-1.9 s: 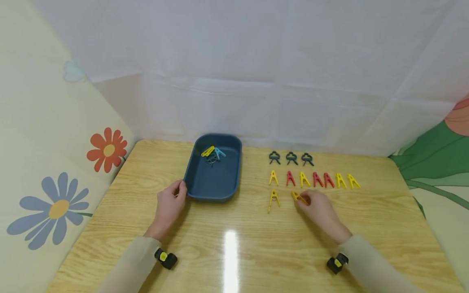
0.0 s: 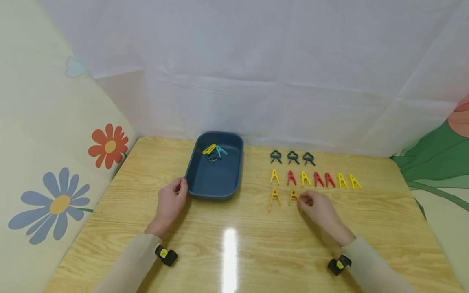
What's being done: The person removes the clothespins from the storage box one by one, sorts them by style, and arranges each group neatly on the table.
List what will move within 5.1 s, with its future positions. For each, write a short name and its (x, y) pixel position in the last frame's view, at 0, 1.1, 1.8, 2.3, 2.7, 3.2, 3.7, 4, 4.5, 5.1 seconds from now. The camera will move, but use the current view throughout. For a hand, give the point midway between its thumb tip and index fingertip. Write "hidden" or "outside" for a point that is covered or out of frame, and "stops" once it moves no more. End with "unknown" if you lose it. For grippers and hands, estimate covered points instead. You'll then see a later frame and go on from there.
right hand: (283, 198) (237, 152) (204, 142) (197, 144) (200, 153) (198, 156) (199, 155) (199, 155) (198, 158) (197, 159)

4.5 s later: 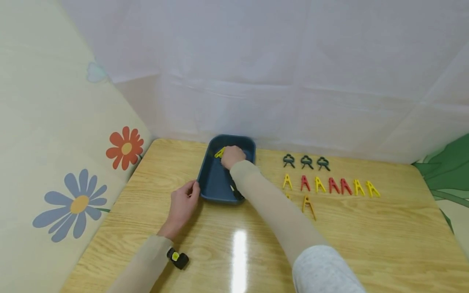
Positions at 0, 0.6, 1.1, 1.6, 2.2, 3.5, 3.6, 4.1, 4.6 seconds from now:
dark green clover-shaped clip: hidden (221, 157) (225, 154) (243, 149) (293, 150) (340, 164) stops
right hand: (210, 160) (209, 161) (215, 160) (234, 156) (280, 157) (324, 172) (324, 172) (325, 172) (323, 163)

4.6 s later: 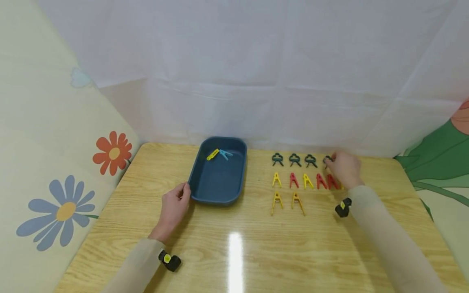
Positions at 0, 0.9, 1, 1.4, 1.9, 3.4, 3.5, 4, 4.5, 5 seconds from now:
light blue clothespin: (225, 154) (225, 154) (225, 154) (225, 154) (225, 154) (222, 153) (222, 153) (221, 152) (227, 150) (246, 156)
right hand: (311, 160) (262, 144) (255, 144) (229, 143) (209, 150) (212, 157) (211, 157) (209, 154) (215, 153) (232, 158)

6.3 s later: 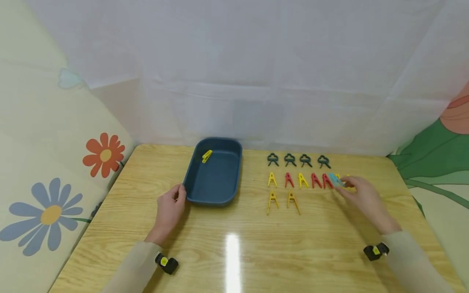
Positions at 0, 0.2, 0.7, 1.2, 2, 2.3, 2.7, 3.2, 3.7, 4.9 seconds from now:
light blue clothespin: hidden (346, 179) (366, 180) (363, 181) stops

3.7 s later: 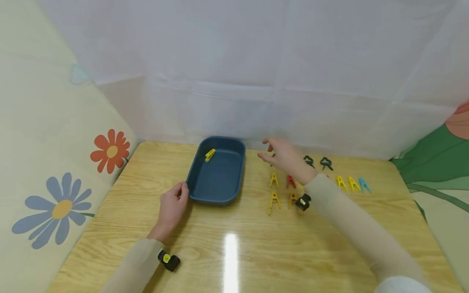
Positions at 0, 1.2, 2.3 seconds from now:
right hand: (245, 149) (195, 157) (199, 161)

